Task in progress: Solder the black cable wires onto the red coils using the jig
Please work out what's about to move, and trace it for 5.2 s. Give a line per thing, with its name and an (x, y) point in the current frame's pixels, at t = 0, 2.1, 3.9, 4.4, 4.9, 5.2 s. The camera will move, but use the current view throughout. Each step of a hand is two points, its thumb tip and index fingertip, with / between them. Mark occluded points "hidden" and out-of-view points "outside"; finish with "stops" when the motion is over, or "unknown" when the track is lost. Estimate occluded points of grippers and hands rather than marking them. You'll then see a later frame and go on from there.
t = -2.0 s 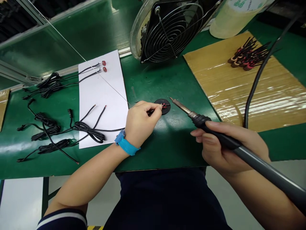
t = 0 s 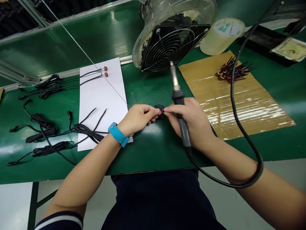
soldering iron: (182, 118) hidden hidden (176, 110) (183, 109) (206, 105)
small red coil: (162, 111) (162, 111) (162, 111) (161, 112) (162, 114) (178, 112)
thin silver solder wire: (115, 89) (121, 93) (117, 89) (106, 87) stops
left hand: (161, 110)/(161, 118) (162, 108)/(162, 114) (159, 108)/(157, 111) (156, 112)/(150, 105) (156, 116)/(156, 115) (158, 118)/(159, 117)

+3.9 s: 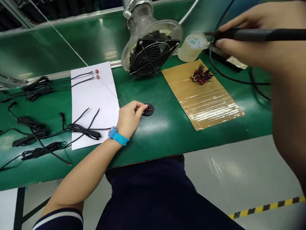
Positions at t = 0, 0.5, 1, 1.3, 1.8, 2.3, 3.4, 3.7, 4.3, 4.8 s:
soldering iron: hidden (160, 106) (165, 106) (179, 100) (175, 101) (177, 99) (171, 101) (171, 98) (172, 99) (170, 103)
small red coil: (149, 108) (148, 109) (149, 111) (160, 107) (159, 106) (160, 105) (157, 107) (156, 105) (159, 105) (158, 108)
left hand: (146, 106)/(145, 108) (144, 109)/(139, 104) (145, 112)/(145, 113) (146, 114)/(147, 114) (146, 113)/(148, 110) stops

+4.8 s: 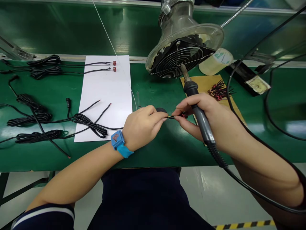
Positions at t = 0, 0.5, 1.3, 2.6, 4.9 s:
soldering iron: (199, 114) (199, 117) (196, 119) (193, 119) (153, 81)
bundled black cable: (90, 125) (91, 125) (91, 125) (91, 125) (15, 66)
left hand: (165, 119)/(166, 115) (165, 119)/(166, 117) (165, 119)/(165, 116) (162, 118)/(165, 115) outside
right hand: (179, 120)/(179, 109) (178, 121)/(177, 111) (178, 120)/(175, 113) (176, 119)/(174, 114) (129, 86)/(136, 74)

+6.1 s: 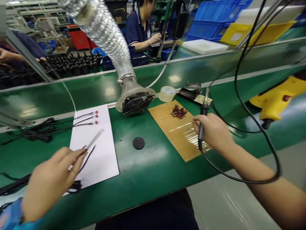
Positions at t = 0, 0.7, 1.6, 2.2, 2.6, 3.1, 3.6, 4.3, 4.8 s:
soldering iron: (203, 120) (190, 122) (155, 138) (155, 137) (151, 138) (153, 138) (155, 136) (160, 140) (161, 134)
bundled black cable: (73, 187) (71, 177) (77, 172) (76, 171) (72, 175) (73, 174) (76, 172) stops
small red coil: hidden (179, 121) (141, 143) stops
thin silver solder wire: (71, 97) (71, 97) (71, 97) (71, 97) (71, 97) (71, 97) (108, 125) (108, 124) (110, 123)
left hand: (78, 160)/(86, 152) (137, 154)/(134, 149) (136, 146)/(136, 142) (139, 144)/(140, 142) (131, 147)/(136, 142) (134, 143)/(135, 142) (139, 143)/(141, 140) (139, 143)/(140, 138) (137, 142)/(140, 143)
right hand: (193, 121)/(193, 122) (174, 124)/(179, 121) (147, 144)/(148, 141) (144, 146)/(147, 138) (143, 144)/(144, 138) (142, 145)/(145, 137) (145, 142)/(147, 137) (149, 143)/(149, 144) (151, 137)/(152, 136)

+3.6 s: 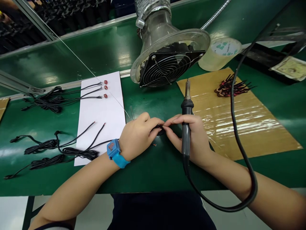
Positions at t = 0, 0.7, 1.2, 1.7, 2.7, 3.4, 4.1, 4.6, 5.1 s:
soldering iron: (186, 123) (195, 131) (201, 123) (201, 122) (200, 123) (193, 145) (199, 168) (189, 164) (200, 154)
thin silver solder wire: (117, 101) (116, 99) (120, 98) (105, 107) (97, 99) (103, 112) (104, 115) stops
left hand: (158, 128)/(161, 124) (157, 128)/(160, 121) (156, 127)/(158, 127) (152, 118)/(148, 123) (153, 119)/(148, 127) (152, 142)/(155, 138) (160, 160)/(164, 159) (160, 152)/(161, 150) (155, 148)/(161, 139)
right hand: (167, 128)/(173, 123) (174, 131)/(175, 134) (179, 124)/(184, 124) (178, 123)/(184, 121) (178, 122)/(183, 120) (167, 145)/(167, 147) (171, 164)/(172, 175) (164, 158)/(169, 170) (164, 151)/(176, 141)

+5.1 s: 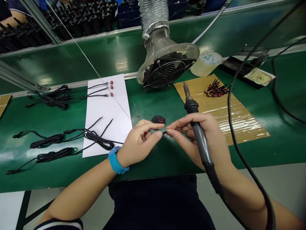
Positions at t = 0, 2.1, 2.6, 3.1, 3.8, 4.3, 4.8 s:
soldering iron: (197, 131) (204, 141) (201, 140) (200, 141) (194, 126) (178, 119) (176, 119)
thin silver solder wire: (120, 104) (128, 100) (127, 99) (128, 100) (126, 100) (125, 99) (124, 96)
left hand: (161, 133)/(165, 127) (156, 119)/(159, 120) (157, 119)/(159, 121) (157, 119)/(159, 120) (157, 119)/(158, 118) stops
right hand: (169, 134)/(179, 124) (186, 134)/(184, 129) (185, 134)/(183, 130) (184, 135)/(182, 130) (173, 119)/(174, 110) (164, 117)/(161, 114) (161, 118)/(161, 113)

